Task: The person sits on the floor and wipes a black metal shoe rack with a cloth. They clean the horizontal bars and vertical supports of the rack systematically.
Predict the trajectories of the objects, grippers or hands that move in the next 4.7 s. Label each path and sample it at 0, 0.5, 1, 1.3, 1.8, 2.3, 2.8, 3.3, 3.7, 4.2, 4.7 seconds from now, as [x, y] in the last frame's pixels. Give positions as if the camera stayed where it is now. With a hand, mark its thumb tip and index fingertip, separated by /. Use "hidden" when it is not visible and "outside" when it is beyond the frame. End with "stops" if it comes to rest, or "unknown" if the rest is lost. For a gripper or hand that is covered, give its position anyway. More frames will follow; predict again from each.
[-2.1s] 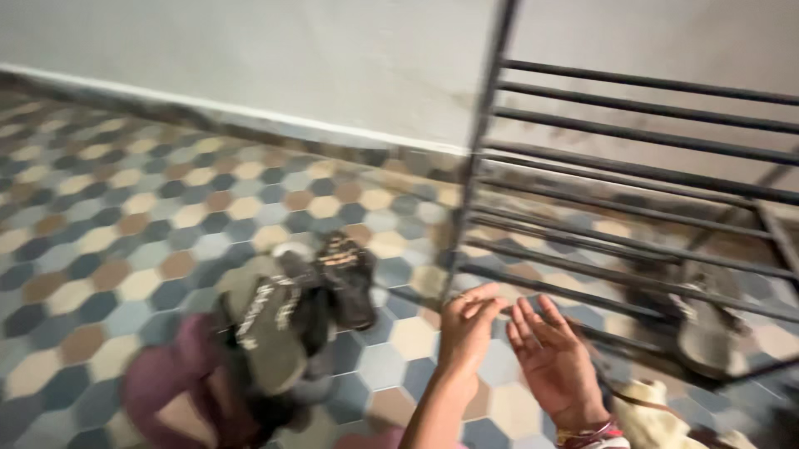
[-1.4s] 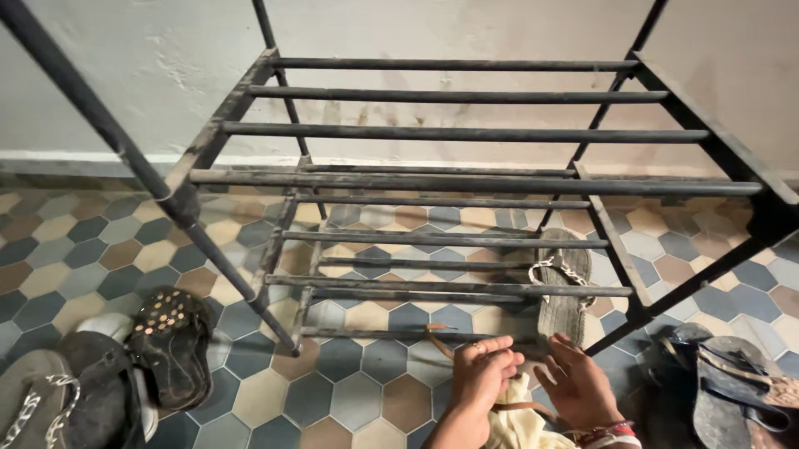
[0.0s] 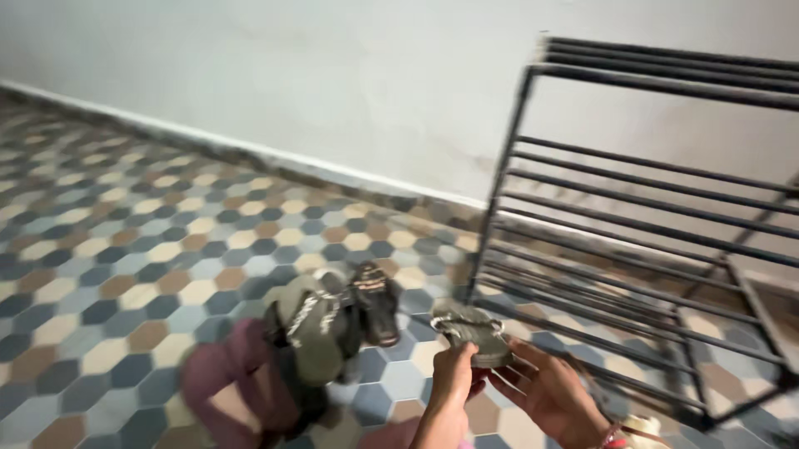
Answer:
grey flip-flop with patterned straps: [471, 332] [329, 325] [273, 335] [263, 358] [263, 358] hidden hidden hidden hidden hidden hidden
cream cloth: [642, 428] [642, 428] [642, 428] [642, 428] [642, 428] [642, 428] outside outside [718, 444] [709, 409] outside
thin brown strap: [649, 408] [649, 408] [649, 408] [649, 408] [649, 408] [649, 408] outside outside outside outside hidden
left hand: [472, 345]/[480, 354] [333, 344]/[340, 339] [287, 366]/[275, 365] [311, 332]/[306, 322] [520, 319]/[517, 303] [714, 443]/[697, 425] outside outside/[650, 438] [701, 421]/[695, 412] [701, 349]/[704, 360] outside
right hand: [516, 346]/[503, 343] [375, 343]/[368, 331] [351, 342]/[346, 329] [366, 323]/[362, 310] [541, 335]/[533, 319] outside/[749, 445] outside outside outside/[755, 419] outside outside

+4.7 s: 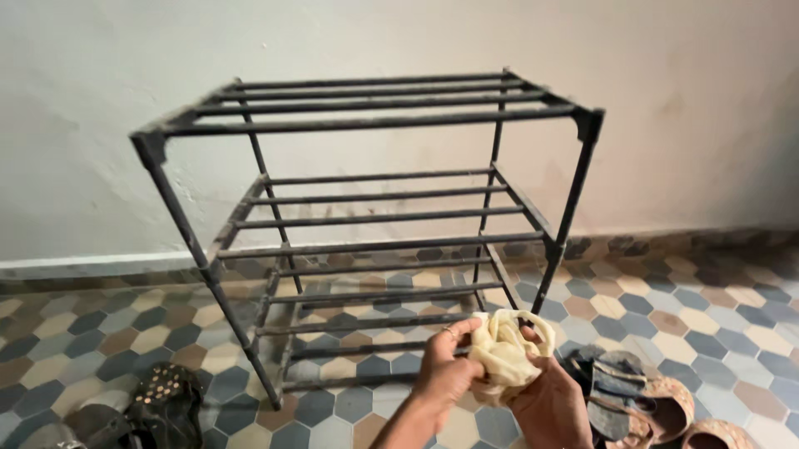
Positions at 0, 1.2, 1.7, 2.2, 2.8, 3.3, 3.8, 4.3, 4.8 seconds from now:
cream cloth: [506, 353] [527, 348] [513, 333] [543, 332] [503, 291] [485, 273] [430, 223] [403, 123] [426, 121]
left hand: [482, 368]/[482, 324] [499, 347]/[493, 330] [484, 303]/[485, 311] [515, 393]/[504, 321] [472, 306]/[462, 275] [471, 295]/[458, 264] [392, 240]/[411, 214] [262, 65]/[291, 91] [278, 114]/[287, 116]
right hand: [538, 359]/[523, 335] [572, 337]/[547, 319] [533, 335]/[526, 280] [551, 317]/[547, 284] [513, 303]/[511, 260] [499, 277]/[479, 244] [463, 199]/[440, 200] [440, 76]/[424, 102] [448, 118]/[446, 125]

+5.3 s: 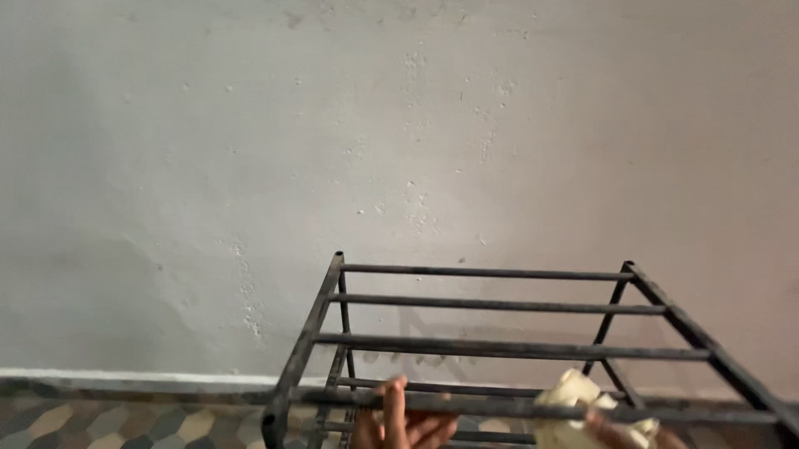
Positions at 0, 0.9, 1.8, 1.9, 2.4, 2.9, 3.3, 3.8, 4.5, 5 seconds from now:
cream cloth: [584, 412] outside hidden hidden hidden hidden hidden hidden hidden hidden
left hand: [400, 362]/[409, 371] outside unknown
right hand: [609, 377]/[597, 383] outside unknown

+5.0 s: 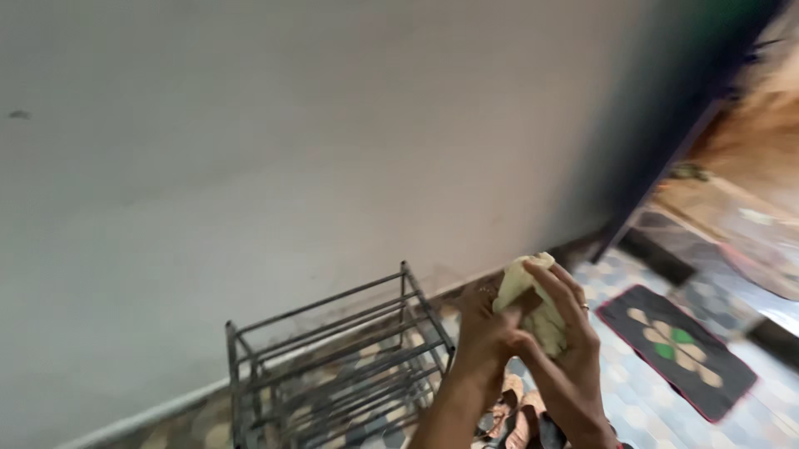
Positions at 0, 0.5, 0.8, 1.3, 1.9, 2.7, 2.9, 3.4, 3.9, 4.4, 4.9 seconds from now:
cream cloth: [534, 303] [461, 285] [441, 303] [421, 313] [389, 324] [363, 339] [363, 351] [409, 330] [373, 340] [385, 336] [237, 427]
left hand: [535, 297]/[538, 285] [414, 289]/[413, 285] [365, 337]/[360, 334] [363, 357]/[356, 360] [364, 341]/[356, 348] [350, 346]/[354, 340] [359, 345]/[358, 338] [362, 339]/[360, 357] [350, 351]/[347, 342] [232, 441]/[205, 434] [231, 445]/[210, 431]
right hand: [515, 329]/[531, 272] [461, 278]/[452, 253] [440, 299]/[438, 285] [420, 326]/[419, 310] [370, 343]/[366, 331] [358, 359]/[365, 331] [363, 349]/[360, 333] [417, 326]/[407, 311] [389, 340]/[380, 328] [391, 330]/[387, 316] [231, 441]/[216, 424]

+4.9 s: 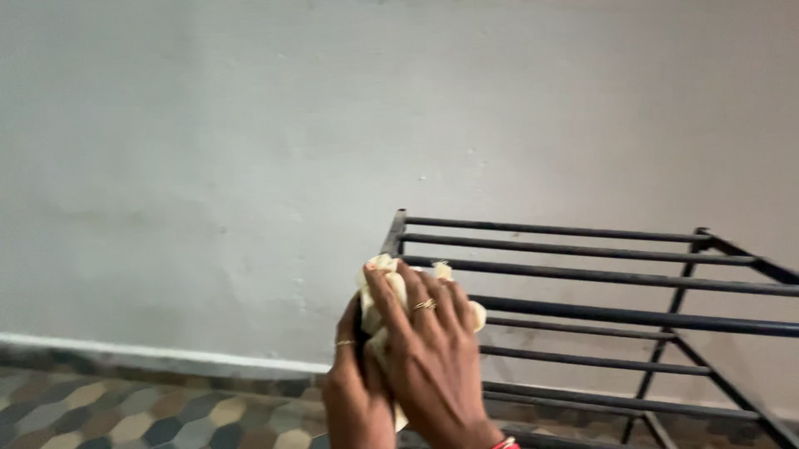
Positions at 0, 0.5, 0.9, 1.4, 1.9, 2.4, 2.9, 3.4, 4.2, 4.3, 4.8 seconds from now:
cream cloth: [399, 306] [617, 342] [516, 328] [421, 332] [560, 361] [409, 344] [706, 361] [565, 351] [671, 376] [784, 387] [657, 317]
left hand: [373, 336]/[360, 295] [370, 339]/[360, 288] [373, 350]/[359, 294] [379, 365]/[368, 298] [392, 330]/[367, 286] [372, 347]/[366, 288] [385, 336]/[387, 281] [528, 351]/[532, 306] [598, 340]/[607, 311] [595, 337]/[610, 309] [573, 344]/[582, 311]
right hand: [377, 329]/[380, 268] [626, 326]/[625, 289] [506, 331]/[509, 288] [446, 324]/[435, 280] [563, 287]/[543, 281] [418, 328]/[409, 277] [727, 349]/[726, 303] [597, 349]/[570, 303] [714, 368]/[688, 319] outside [605, 357]/[592, 300]

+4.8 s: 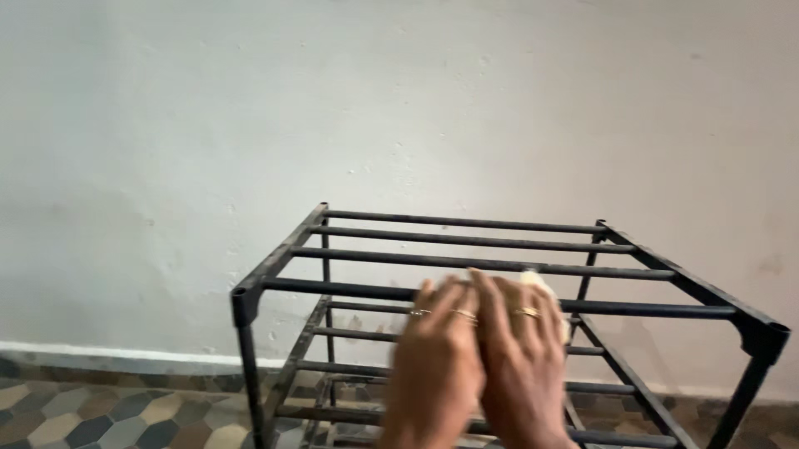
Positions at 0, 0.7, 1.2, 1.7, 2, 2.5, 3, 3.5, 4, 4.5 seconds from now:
cream cloth: [537, 293] [337, 314] [271, 304] [288, 311] [329, 287] [304, 316] [263, 276] [302, 348] [298, 353] [294, 314]
left hand: [459, 319]/[469, 288] [284, 312]/[270, 270] [276, 306]/[291, 291] [269, 302]/[284, 277] [271, 296]/[282, 271] [274, 299]/[294, 284] [266, 304]/[279, 293] [238, 300]/[276, 283] [280, 341]/[295, 321] [254, 302]/[282, 283]
right hand: [496, 331]/[483, 279] [354, 297]/[337, 271] [271, 296]/[237, 282] [285, 287]/[246, 274] [313, 247]/[297, 246] [296, 282]/[285, 262] [278, 299]/[254, 286] [318, 345]/[312, 326] [302, 389]/[303, 366] [293, 328]/[299, 318]

